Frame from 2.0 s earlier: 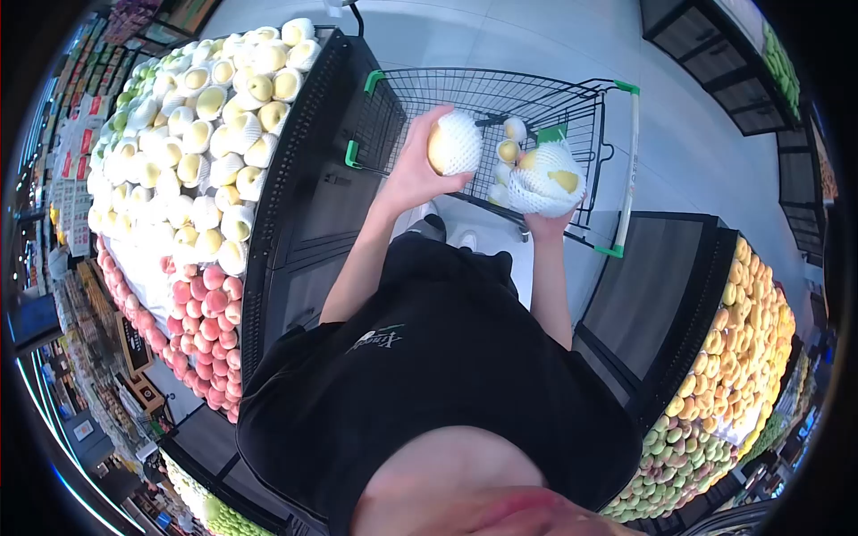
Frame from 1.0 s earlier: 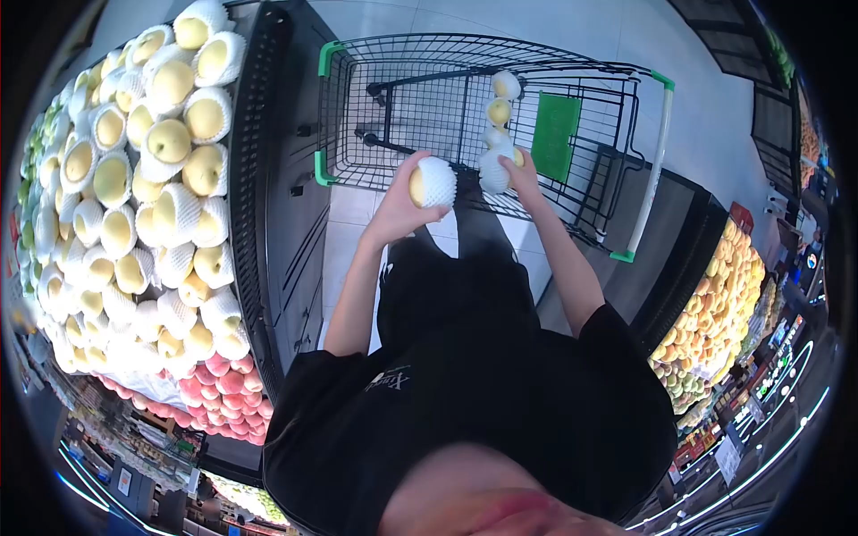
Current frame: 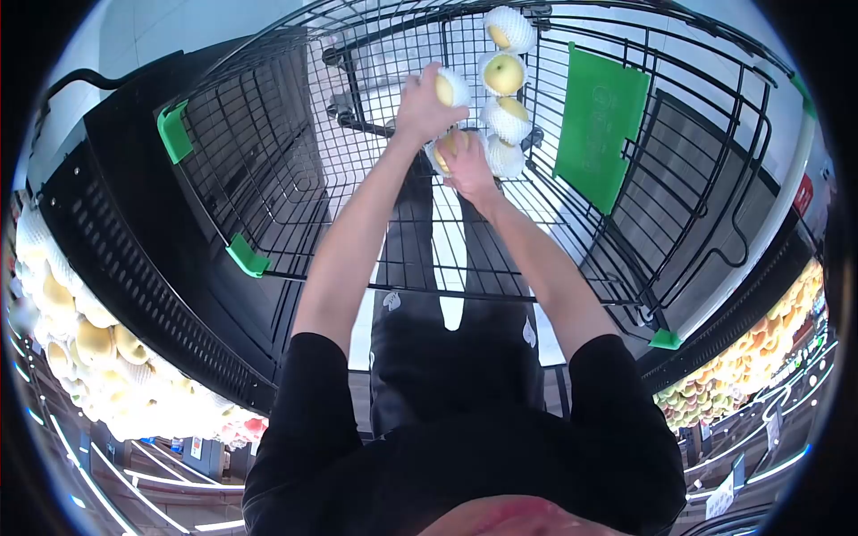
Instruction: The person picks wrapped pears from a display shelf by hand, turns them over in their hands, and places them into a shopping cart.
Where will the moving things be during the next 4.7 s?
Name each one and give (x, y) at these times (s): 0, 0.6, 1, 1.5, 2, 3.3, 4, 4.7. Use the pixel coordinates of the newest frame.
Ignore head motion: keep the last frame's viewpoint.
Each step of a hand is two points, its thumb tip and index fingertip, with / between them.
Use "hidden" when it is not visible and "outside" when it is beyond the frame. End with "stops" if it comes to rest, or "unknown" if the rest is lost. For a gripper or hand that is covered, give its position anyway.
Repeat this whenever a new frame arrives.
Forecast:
yellow pear in white foam net: (449, 90) (464, 105) (470, 113) (459, 120) stops
yellow pear in white foam net: hidden hidden hidden hidden (109, 227) (109, 227) (139, 238) hidden
left hand: (463, 114)/(435, 66) (477, 127)/(455, 82) (475, 135)/(465, 89) (294, 299)/(293, 284) (411, 356)/(421, 353) (403, 357)/(406, 348) (353, 364)/(360, 355) outside
right hand: (448, 181)/(438, 143) (442, 175)/(441, 142) (458, 195)/(455, 162) (532, 201)/(533, 185) (529, 180)/(528, 174) (185, 425)/(167, 420) (156, 404)/(124, 407) (160, 397)/(128, 410)

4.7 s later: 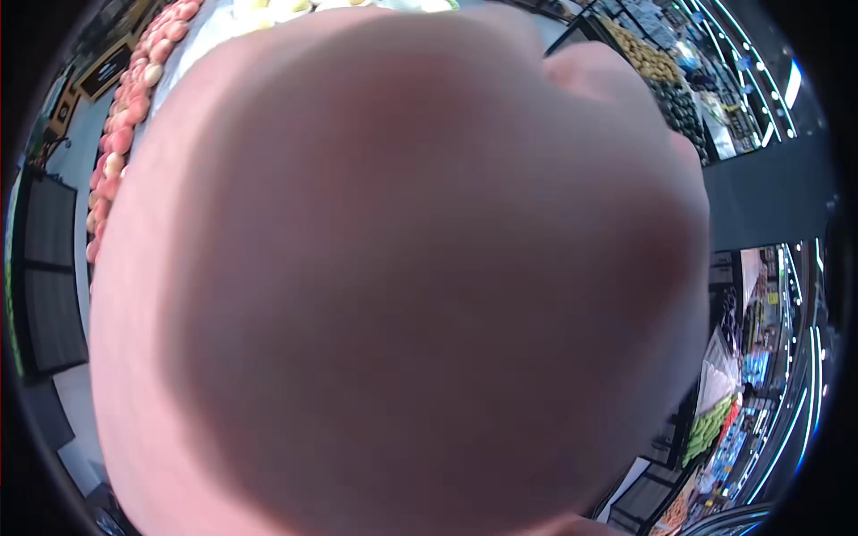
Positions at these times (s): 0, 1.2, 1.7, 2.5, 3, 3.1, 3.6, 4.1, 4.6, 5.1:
yellow pear in white foam net: hidden (436, 166) (437, 165) (440, 160) (482, 187) (480, 204) (434, 255) (437, 312) (430, 320) (430, 294)
yellow pear in white foam net: hidden hidden hidden outside outside outside outside outside outside (240, 71)
left hand: (527, 304)/(556, 273) (239, 124)/(260, 76) unknown
right hand: (410, 175)/(446, 150) (411, 171)/(445, 148) (410, 170)/(445, 148) (410, 163)/(431, 139) (500, 173)/(474, 142) (505, 187)/(477, 153) (460, 258)/(432, 229) (463, 314)/(440, 284) (456, 322)/(428, 292) (463, 298)/(418, 277)

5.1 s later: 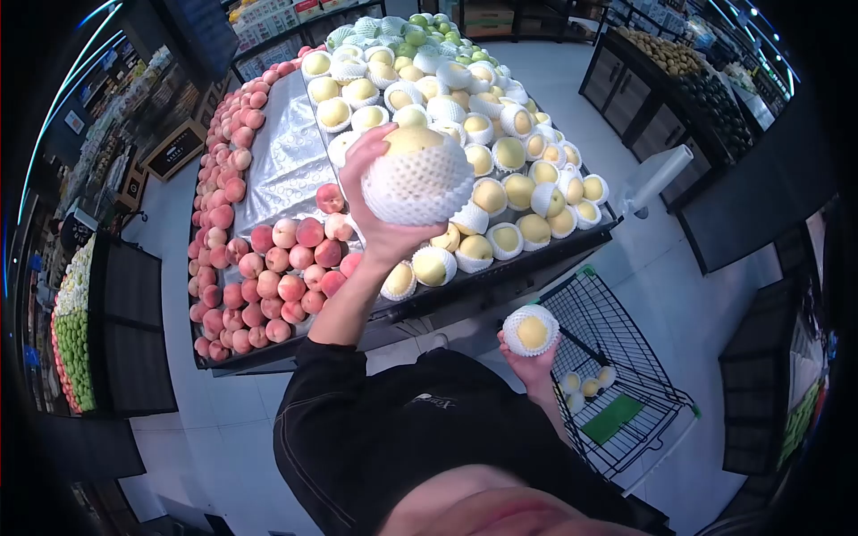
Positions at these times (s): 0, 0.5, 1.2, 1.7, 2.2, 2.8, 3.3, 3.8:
yellow pear in white foam net: (531, 331) (569, 404) (612, 414) (589, 410) (605, 374) (599, 358) stops
yellow pear in white foam net: (416, 177) (587, 355) (618, 400) (583, 335) (597, 349) (584, 370) stops
left hand: (453, 201)/(381, 141) (565, 342)/(584, 318) (603, 377)/(622, 393) (583, 338)/(583, 328) (605, 353)/(592, 340) (594, 373)/(578, 357) (575, 368)/(568, 365) (490, 386)/(481, 386)
right hand: (561, 328)/(521, 315) (589, 404)/(565, 389) (630, 425)/(621, 399) (609, 411)/(593, 400) (616, 366)/(611, 373) (595, 354)/(605, 360) (594, 379)/(602, 375) (572, 414)/(571, 410)

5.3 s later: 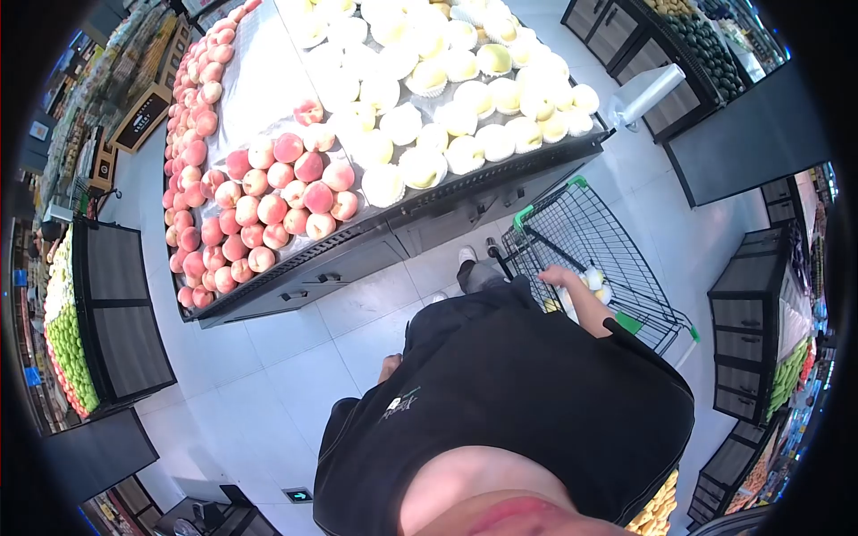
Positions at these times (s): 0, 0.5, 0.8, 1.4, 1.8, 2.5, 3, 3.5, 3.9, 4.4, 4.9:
yellow pear in white foam net: hidden (536, 50) (505, 22) (515, 4) (534, 9) (497, 120) (505, 131) (500, 129) (486, 125) (457, 128) (446, 142)
yellow pear in white foam net: hidden hidden (401, 38) (401, 38) (401, 38) (401, 38) (391, 47) (389, 48) (381, 45) (367, 95) (372, 118)
left hand: (399, 354)/(400, 356) (394, 294)/(394, 296) (398, 302)/(398, 306) (404, 331)/(403, 334) (391, 286)/(390, 288) (401, 61)/(397, 68) (399, 39)/(397, 14) (407, 42)/(399, 13) (372, 9)/(376, 12) (323, 63)/(355, 42) (319, 87)/(352, 77)
right hand: (537, 276)/(544, 277) (526, 63)/(531, 56) (496, 36)/(515, 17) (510, 10)/outside (570, 7)/outside (520, 111)/(483, 109) (531, 124)/(494, 118) (524, 121)/(487, 119) (509, 114)/(473, 116) (477, 111)/(439, 119) (468, 125)/(430, 135)

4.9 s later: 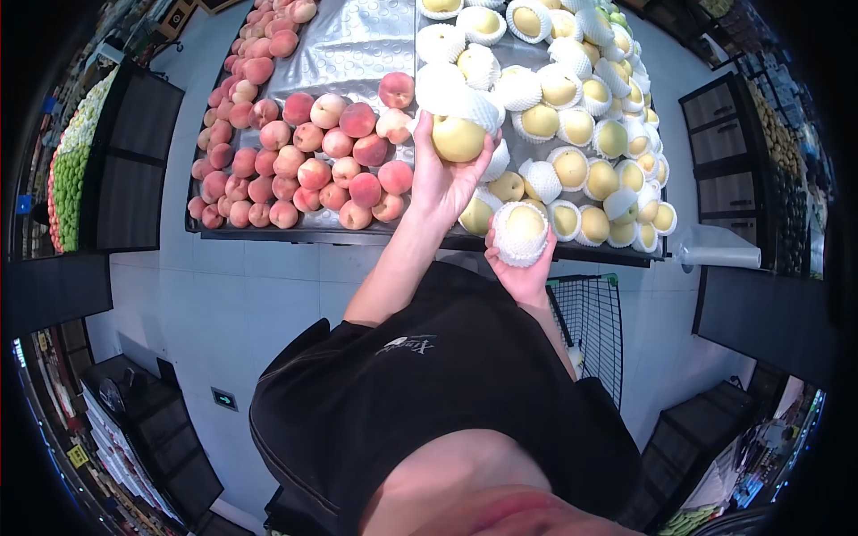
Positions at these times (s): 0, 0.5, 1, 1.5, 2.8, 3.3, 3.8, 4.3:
yellow pear in white foam net: (520, 232) (495, 253) (540, 339) (547, 429) (564, 374) (555, 344) stops
yellow pear in white foam net: (460, 123) (469, 176) (486, 241) (537, 337) (544, 337) (528, 348) (529, 347) (564, 362)
left hand: (422, 111)/(466, 109) (421, 158)/(471, 154) (490, 263)/(540, 279) (554, 356)/(560, 368) (552, 352)/(550, 329) (532, 360)/(534, 341) (530, 352)/(533, 332) (545, 313)/(543, 310)
right hand: (551, 224)/(510, 211) (528, 248)/(487, 231) (569, 338)/(541, 315) (558, 436)/(555, 416) (576, 374)/(562, 376) (545, 342)/(561, 340) (540, 346)/(556, 340) (545, 398)/(545, 397)

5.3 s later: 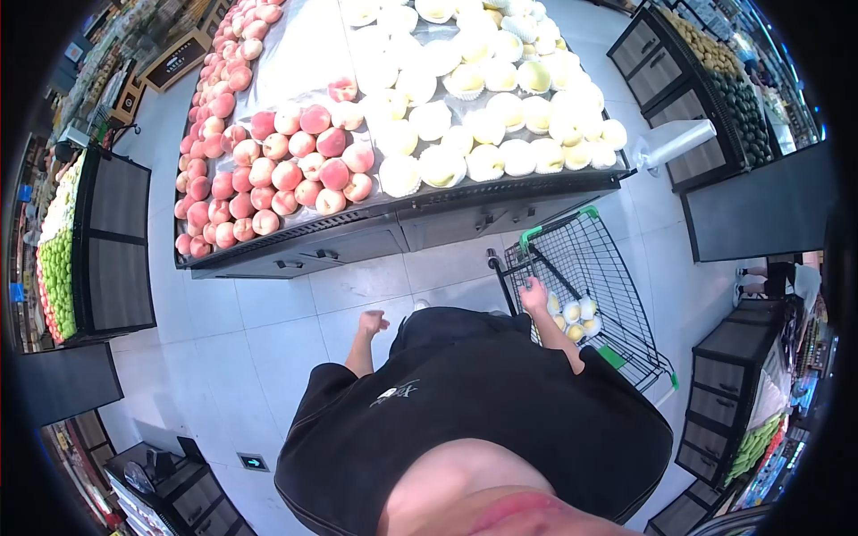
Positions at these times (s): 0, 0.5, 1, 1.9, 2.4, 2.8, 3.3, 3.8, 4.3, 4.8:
yellow pear in white foam net: (485, 126) (485, 126) (478, 129) (478, 130) (478, 129) (477, 129) (477, 127) (503, 99) (528, 109) (511, 134)
yellow pear in white foam net: (416, 86) (416, 86) (416, 86) (440, 56) (438, 58) (438, 59) (437, 56) (434, 59) (436, 60) (422, 72)
left hand: (381, 312)/(385, 314) (382, 327)/(382, 331) (376, 292)/(383, 288) (452, 54)/(456, 42) (450, 74)/(457, 42) (451, 73)/(456, 41) (448, 70)/(457, 43) (450, 73)/(450, 41) (454, 72)/(455, 40) (410, 65)/(438, 50)
right hand: (523, 287)/(530, 279) (540, 209)/(538, 204) (477, 125)/(505, 112) (474, 126)/(498, 110) (474, 127)/(498, 110) (474, 127)/(498, 110) (474, 128)/(495, 111) (540, 89)/(515, 85) (574, 103)/(534, 89) (544, 118)/(509, 114)

